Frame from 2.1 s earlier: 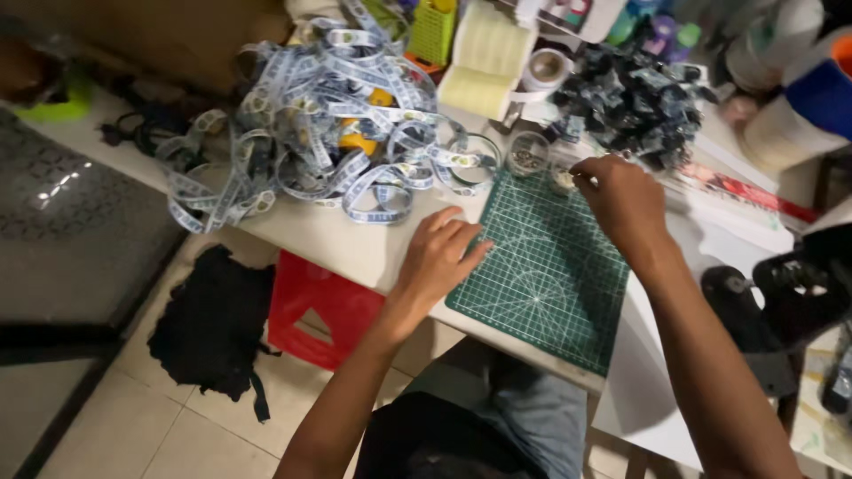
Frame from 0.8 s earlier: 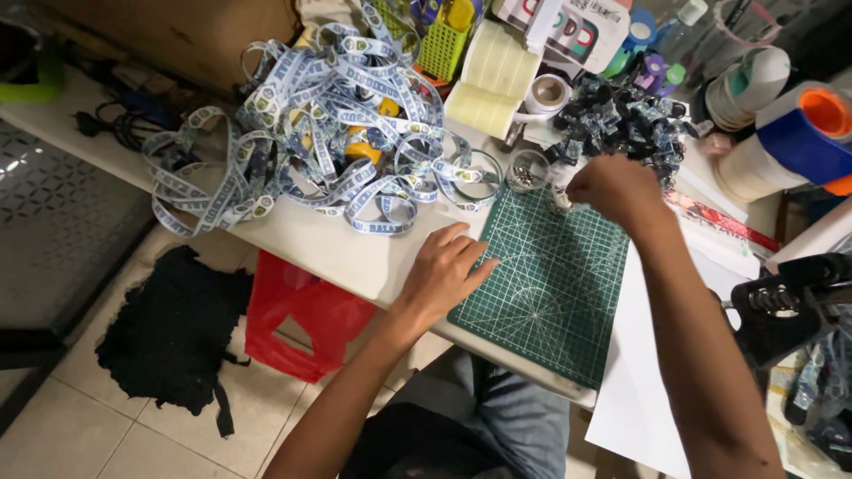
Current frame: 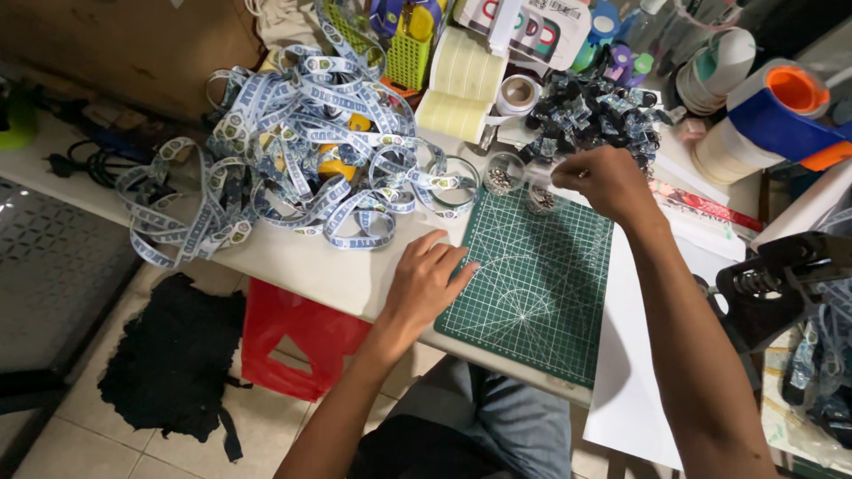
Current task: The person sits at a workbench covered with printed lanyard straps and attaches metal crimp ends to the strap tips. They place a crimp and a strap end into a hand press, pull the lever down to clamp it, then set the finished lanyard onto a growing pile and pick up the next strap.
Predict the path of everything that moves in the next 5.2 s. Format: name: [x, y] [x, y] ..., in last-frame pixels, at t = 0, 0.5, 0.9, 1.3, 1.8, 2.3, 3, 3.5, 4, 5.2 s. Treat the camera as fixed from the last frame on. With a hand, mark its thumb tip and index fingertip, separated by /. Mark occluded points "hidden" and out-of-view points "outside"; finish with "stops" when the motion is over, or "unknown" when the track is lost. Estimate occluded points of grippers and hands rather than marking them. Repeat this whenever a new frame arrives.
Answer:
small white round cap: hidden [542, 164] [545, 183] [489, 294] [336, 355] hidden hidden hidden hidden hidden
small white round cap: hidden hidden hidden hidden hidden hidden hidden hidden [564, 177] [227, 312]
left hand: [474, 266]/[463, 252] [473, 266]/[464, 253] [471, 262]/[463, 250] [485, 289]/[496, 276] [344, 351]/[346, 349] [309, 320]/[319, 314] [490, 404]/[487, 398] [429, 302]/[428, 292] [391, 312]/[391, 305] [233, 322]/[245, 316]
right hand: [557, 181]/[557, 172] [557, 163]/[545, 157] [555, 184]/[546, 179] [525, 304]/[516, 292] [533, 342]/[517, 328] [553, 356]/[537, 342] [551, 193]/[548, 189] [550, 193]/[554, 185] [577, 178]/[572, 167] [547, 318]/[535, 311]

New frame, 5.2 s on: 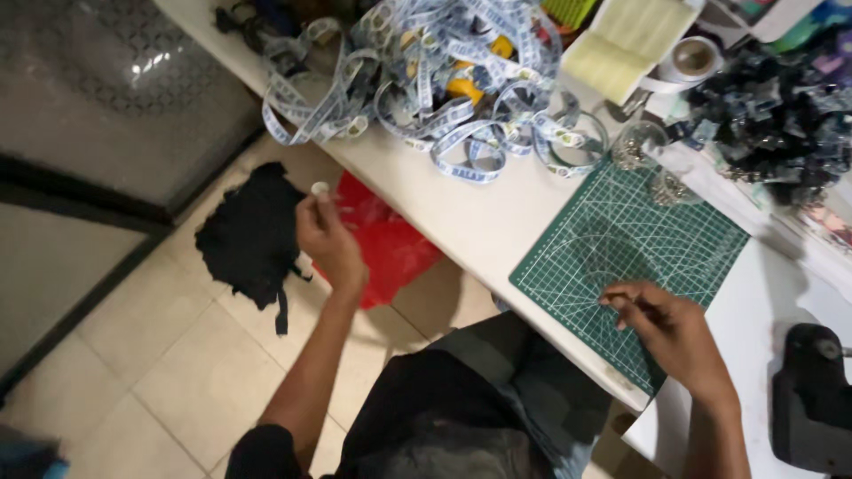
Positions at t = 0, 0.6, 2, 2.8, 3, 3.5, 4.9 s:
loose bunch of blue printed lanyards: [317, 90] [317, 90] [317, 90] [317, 90] [317, 90] [317, 90] [314, 31]
left hand: [322, 201]/[332, 200] [390, 183]/[401, 196] [492, 313]/[477, 306] [489, 319]/[474, 311] [488, 320]/[473, 313] [495, 312]/[476, 306] outside
right hand: [616, 303]/[604, 292] [586, 311]/[580, 293] [673, 187]/[669, 182] [667, 187]/[671, 188] [662, 194]/[660, 190] [671, 183]/[677, 176] [693, 183]/[695, 172]

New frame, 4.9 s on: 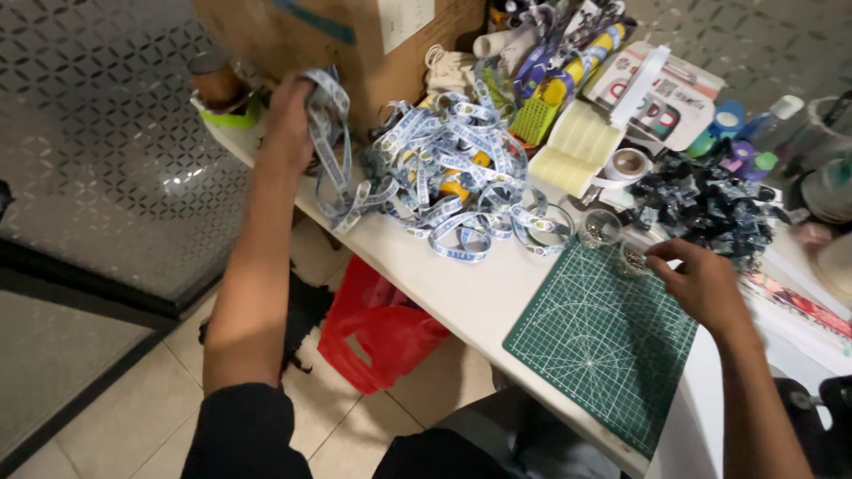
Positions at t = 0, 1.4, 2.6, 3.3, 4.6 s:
blue printed lanyard with black end clip: hidden hidden hidden [574, 340] [585, 357]
loose bunch of blue printed lanyards: [335, 153] [420, 153] hidden hidden hidden
left hand: [311, 72]/[318, 57] [483, 153]/[482, 142] unknown
right hand: [650, 261]/[651, 252] [630, 290]/[629, 284] [639, 303]/[635, 301] [652, 323]/[644, 315] [632, 336]/[628, 329]

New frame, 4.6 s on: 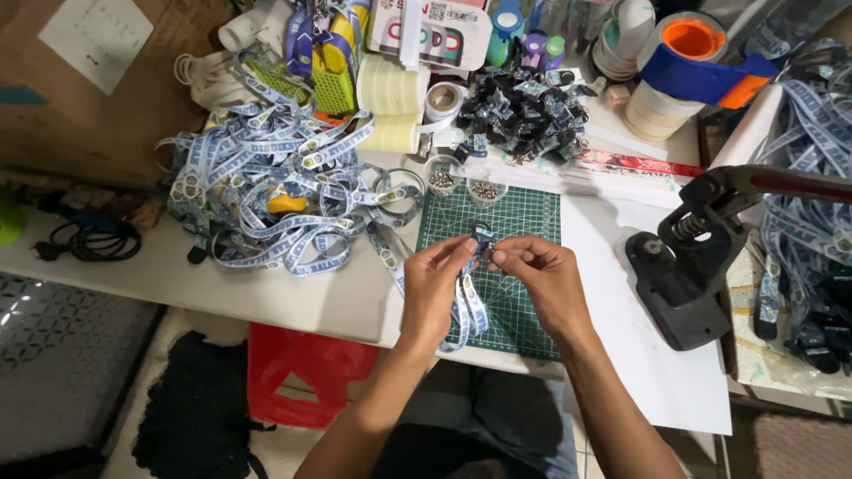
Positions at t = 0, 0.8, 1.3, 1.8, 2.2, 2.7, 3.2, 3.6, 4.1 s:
blue printed lanyard with black end clip: [469, 295] [479, 308] [490, 308] [486, 312] [346, 223] [315, 258] [337, 266] [332, 271] [357, 272]
left hand: [470, 246]/[474, 236] [482, 262]/[481, 251] [494, 265]/[493, 253] [485, 273]/[485, 262] [276, 158]/[274, 152] [413, 221]/[412, 214] [440, 258]/[438, 242] [440, 248]/[439, 243] [461, 252]/[463, 243]
right hand: [497, 257]/[493, 251] [494, 261]/[491, 258] [504, 264]/[502, 257] [498, 266]/[497, 266] [455, 188]/[451, 177] [440, 168]/[441, 167] [441, 167]/[445, 162] [464, 177]/[463, 182] [494, 257]/[484, 252]

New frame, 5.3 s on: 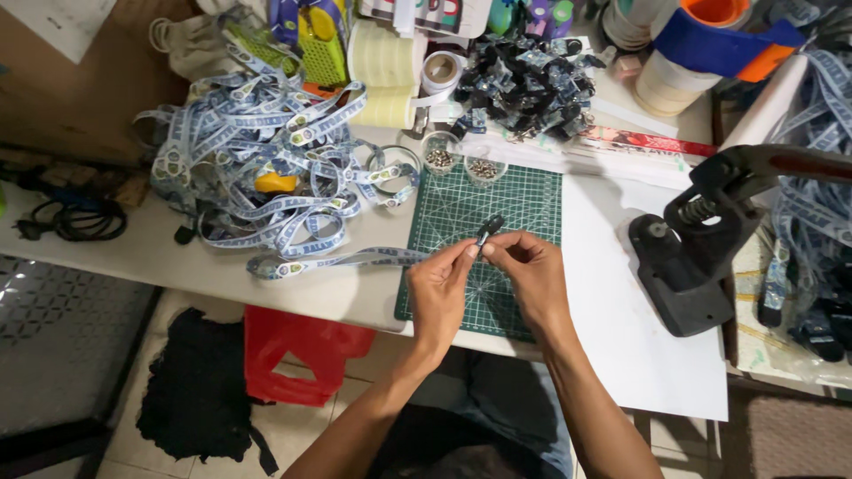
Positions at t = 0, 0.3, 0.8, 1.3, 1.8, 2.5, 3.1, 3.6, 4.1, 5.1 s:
blue printed lanyard with black end clip: [366, 257] [401, 275] [496, 233] [497, 236] [493, 236] [492, 238] [489, 242] [491, 236] [516, 238] [483, 236]
metal lever of black hand press: [801, 161] [801, 161] [801, 161] [801, 161] [801, 161] [801, 161] outside [832, 244] [795, 242] outside
left hand: [476, 250]/[478, 239] [525, 226]/[532, 222] [650, 211]/[653, 211] [656, 225]/[647, 221] [653, 238]/[658, 225] [651, 246]/[659, 229] [649, 249]/[659, 230] [653, 241]/[655, 219] outside [644, 231]/[639, 220]
right hand: [489, 249]/[488, 247] [606, 262]/[598, 247] [710, 215]/[703, 204] [691, 221]/[687, 219] [687, 208]/[682, 202] outside outside [825, 287]/[838, 322] [779, 334]/[772, 334] outside/[835, 165]

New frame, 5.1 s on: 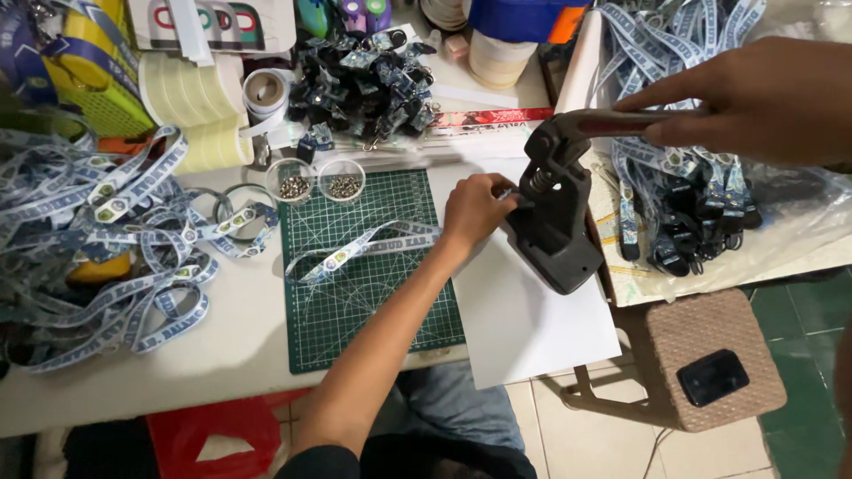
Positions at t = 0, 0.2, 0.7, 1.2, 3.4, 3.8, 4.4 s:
blue printed lanyard with black end clip: [373, 243] [374, 242] [413, 226] [366, 262] hidden hidden hidden
metal lever of black hand press: [672, 124] [672, 123] [703, 121] [703, 121] [703, 121] [703, 121] hidden
small white scrap: hidden hidden hidden hidden [268, 85] [167, 325] [177, 334]
left hand: [517, 198]/[511, 188] [512, 183]/[505, 177] [432, 194]/[430, 180] [445, 271]/[448, 271] [269, 110]/[254, 69] [177, 293]/[171, 284] [173, 307]/[167, 316]
right hand: [662, 141]/[640, 107] [657, 139]/[639, 105] [701, 40]/outside [489, 264]/[457, 234] unknown

